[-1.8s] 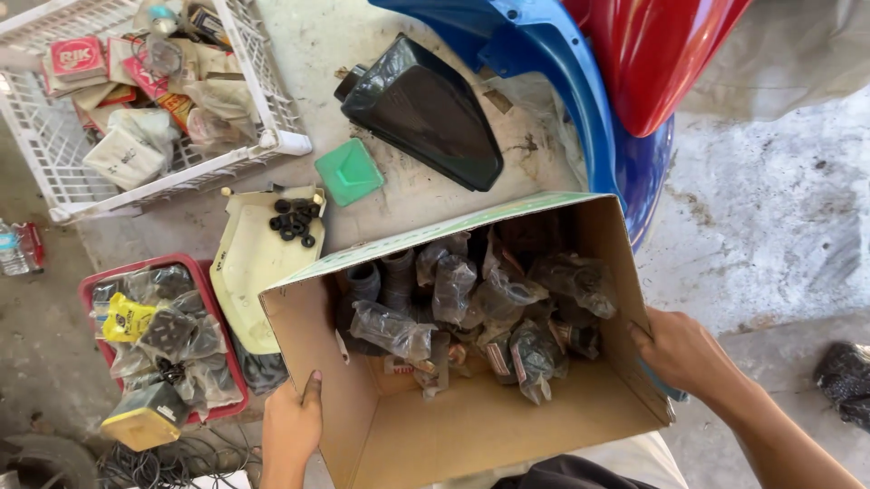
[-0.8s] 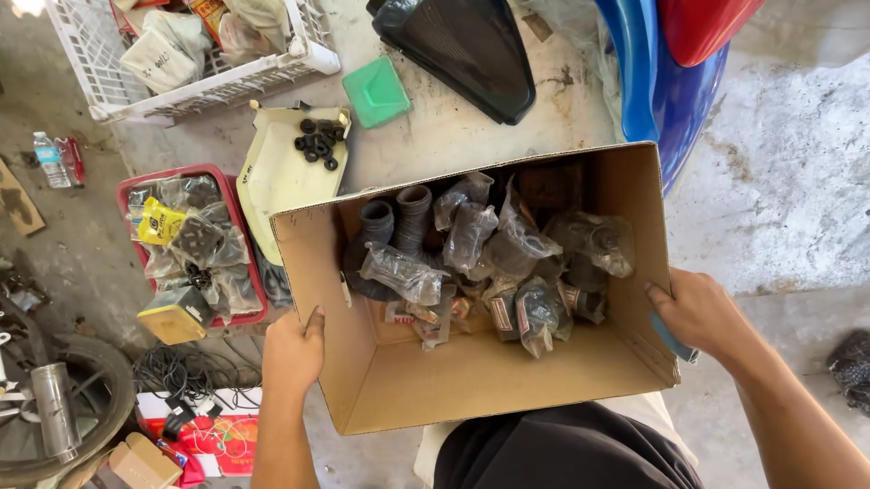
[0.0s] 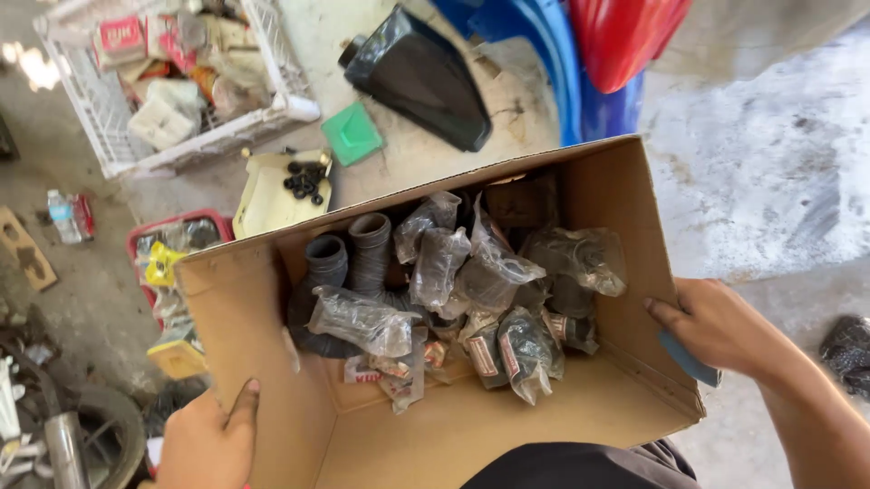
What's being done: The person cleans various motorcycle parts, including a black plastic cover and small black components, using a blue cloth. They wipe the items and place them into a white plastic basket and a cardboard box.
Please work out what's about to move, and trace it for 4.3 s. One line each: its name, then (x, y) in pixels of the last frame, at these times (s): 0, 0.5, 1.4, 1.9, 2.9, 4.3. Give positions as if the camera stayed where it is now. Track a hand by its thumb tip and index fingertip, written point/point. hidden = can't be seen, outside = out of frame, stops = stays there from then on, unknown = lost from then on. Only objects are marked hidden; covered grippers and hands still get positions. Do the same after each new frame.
cardboard box of bagged parts: (446, 319) (617, 296) outside outside (737, 233) (737, 233)
blue cloth: (689, 359) outside outside outside (381, 275) (470, 280)
cream plastic side cover: (281, 194) (281, 194) (281, 194) (281, 194) (281, 194) (442, 261)
left hand: (248, 393)/(243, 398) (341, 297)/(317, 318) (762, 217)/(745, 230) (755, 208)/(730, 218) (318, 272)/(317, 263) (419, 295)/(417, 249)
right hand: (654, 302)/(660, 323) outside outside outside (351, 259)/(360, 249) (463, 248)/(463, 240)

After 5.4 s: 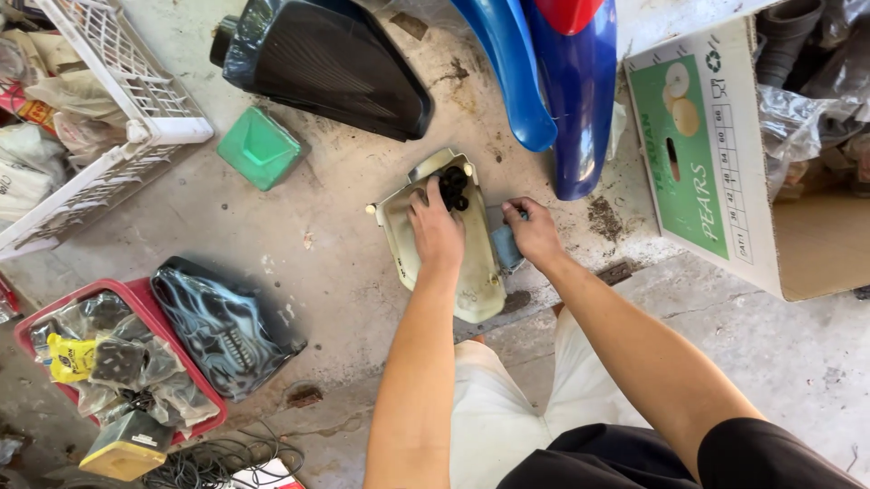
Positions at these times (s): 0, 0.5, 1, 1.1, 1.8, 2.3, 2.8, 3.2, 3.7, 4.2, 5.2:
blue cloth: (506, 246) (530, 268) (510, 272) (496, 283) (260, 412) outside outside outside outside outside outside
cream plastic side cover: (442, 242) (413, 243) stops
small black rubber grommet: hidden hidden (440, 259) (439, 277) (263, 397) outside outside outside outside outside outside
left hand: (455, 218)/(436, 186) (451, 210)/(445, 197) (452, 257)/(447, 246) (453, 274)/(446, 261) (267, 390)/(256, 375) outside outside outside outside outside outside
right hand: (505, 208)/(503, 207) (522, 231)/(519, 231) (491, 251)/(494, 236) (478, 266)/(478, 247) (249, 441)/(240, 384) outside outside outside outside outside outside

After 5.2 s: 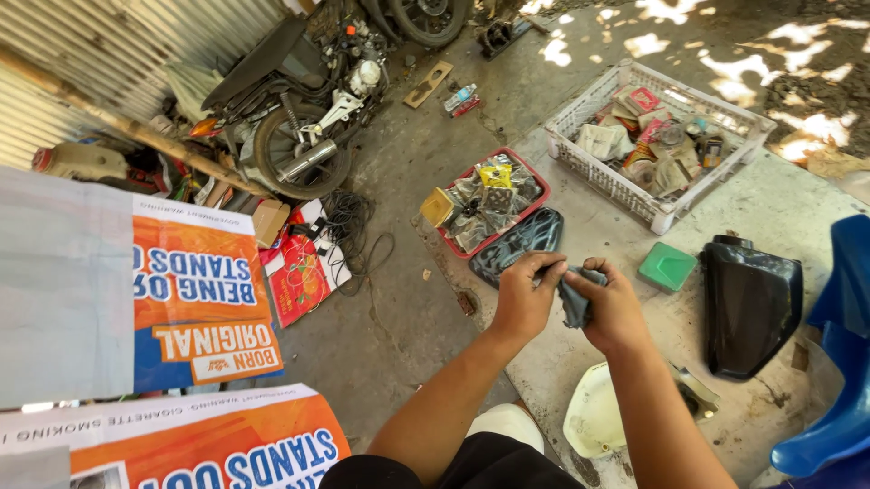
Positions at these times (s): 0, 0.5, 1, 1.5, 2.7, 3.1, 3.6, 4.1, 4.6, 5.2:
blue cloth: (578, 295) (724, 367) (714, 430) (741, 480) outside outside outside outside outside outside
small black rubber grommet: (546, 273) (656, 354) hidden hidden outside outside outside outside outside outside
left hand: (566, 263)/(567, 259) (662, 352)/(669, 350) (700, 408)/(709, 412) (704, 454)/(707, 457) outside outside outside outside outside outside
right hand: (567, 275)/(581, 268) (729, 365)/(741, 358) (702, 445)/(725, 408) (729, 468)/(748, 445) outside outside outside outside outside outside

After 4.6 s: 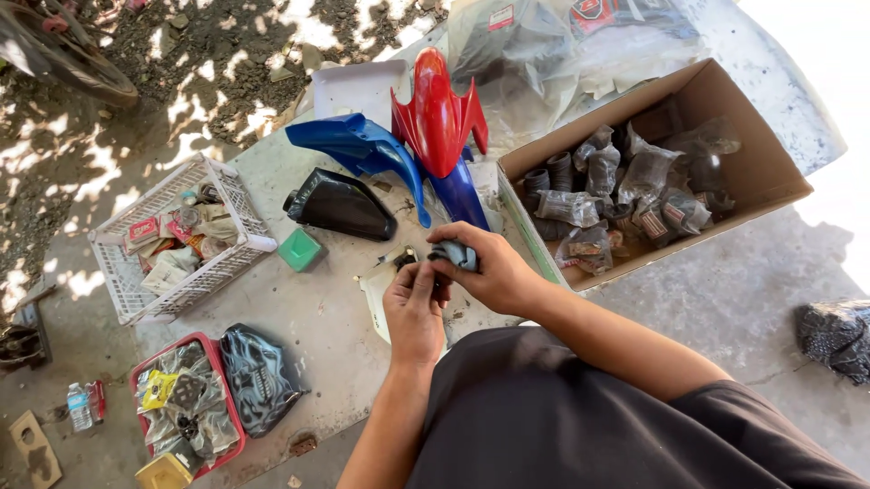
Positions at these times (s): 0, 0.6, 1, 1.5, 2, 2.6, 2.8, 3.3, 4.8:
blue cloth: (457, 254) (446, 253) (463, 263) (463, 259) (453, 269) (458, 262) (450, 270) (408, 278) (291, 342)
black side cover with blue flame pattern: (261, 378) (261, 378) (261, 378) (261, 378) (261, 378) (261, 378) (261, 378) (261, 378) (268, 323)
small black rubber grommet: (435, 262) (424, 264) (455, 279) (448, 275) (444, 279) (439, 279) (433, 279) (396, 292) hidden
left hand: (429, 265)/(441, 271) (419, 253)/(427, 256) (452, 271)/(462, 277) (447, 270)/(454, 272) (438, 274)/(450, 281) (428, 271)/(444, 277) (427, 272)/(440, 278) (390, 287)/(403, 292) (293, 364)/(301, 356)
right hand: (438, 262)/(435, 239) (431, 267)/(418, 226) (453, 255)/(440, 247) (444, 257)/(439, 252) (437, 272)/(428, 250) (438, 269)/(430, 257) (438, 280)/(423, 262) (394, 284)/(387, 278) (286, 354)/(281, 335)

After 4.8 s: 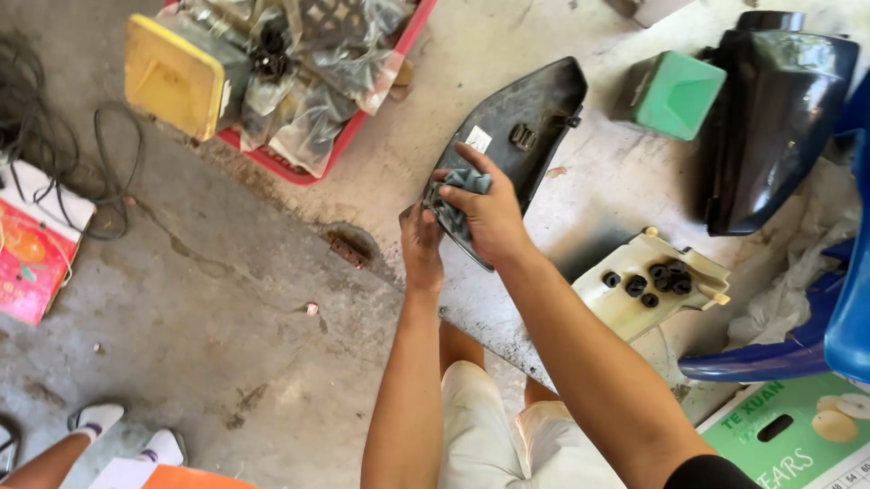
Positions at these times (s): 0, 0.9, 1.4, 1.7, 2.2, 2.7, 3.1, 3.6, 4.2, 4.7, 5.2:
blue cloth: (464, 185) (530, 236) (677, 385) outside (668, 483) (706, 446) (635, 457) (661, 463) outside outside outside
black side cover with blue flame pattern: (506, 152) (530, 181) (716, 335) (756, 463) (715, 462) (766, 428) (718, 447) (770, 451) outside stops
small black rubber grommet: hidden hidden hidden hidden hidden hidden (612, 443) (638, 425) outside outside outside
left hand: (427, 210)/(428, 188) (445, 234)/(427, 210) (588, 375)/(565, 336) outside/(639, 470) (619, 464)/(614, 476) (649, 432)/(640, 453) (625, 438)/(615, 450) (656, 423)/(639, 426) outside outside outside
right hand: (442, 194)/(460, 149) (521, 255)/(519, 217) (686, 408)/(670, 360) outside/(699, 470) outside/(651, 481) (709, 462)/(690, 435) (637, 465)/(630, 437) (669, 458)/(665, 432) outside outside outside

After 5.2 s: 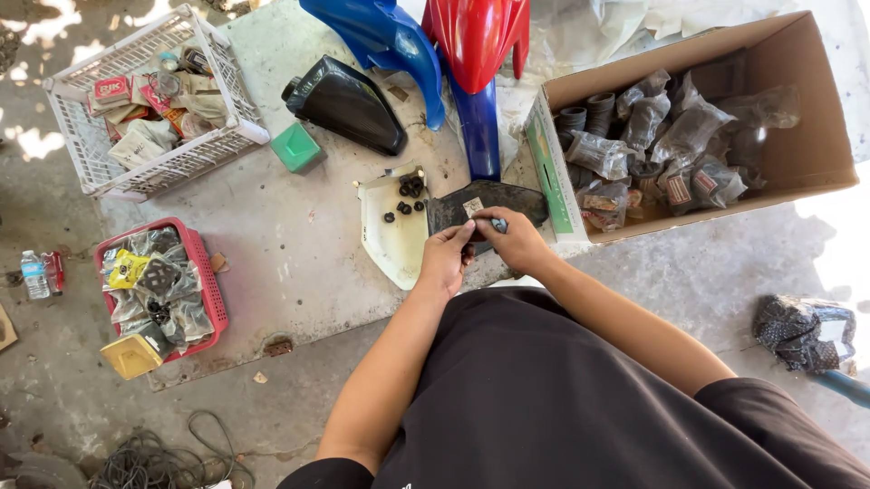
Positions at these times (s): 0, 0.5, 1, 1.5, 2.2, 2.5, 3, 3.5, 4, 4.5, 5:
blue cloth: (498, 224) (508, 259) (475, 238) (526, 194) (497, 258) (504, 251) (506, 259) (502, 262) (517, 254) (510, 245) (487, 252)
small black rubber grommet: (470, 232) (470, 229) (470, 225) (470, 219) (462, 247) (469, 246) (474, 246) (471, 241) (481, 244) (475, 238) (472, 260)
left hand: (472, 225)/(475, 234) (475, 260)/(469, 252) (470, 242)/(476, 236) (461, 228)/(464, 208) (455, 245)/(461, 231) (465, 252)/(468, 230) (468, 251)/(470, 234) (464, 242)/(468, 227) (470, 244)/(476, 230) (464, 238)/(464, 228) (469, 253)/(469, 249)
right hand: (479, 224)/(476, 219) (498, 239)/(502, 237) (480, 241)/(461, 218) (516, 199)/(508, 177) (484, 259)/(474, 239) (483, 262)/(480, 235) (490, 262)/(486, 242) (484, 260)/(482, 243) (497, 257)/(494, 238) (493, 251)/(495, 239) (477, 248)/(476, 242)

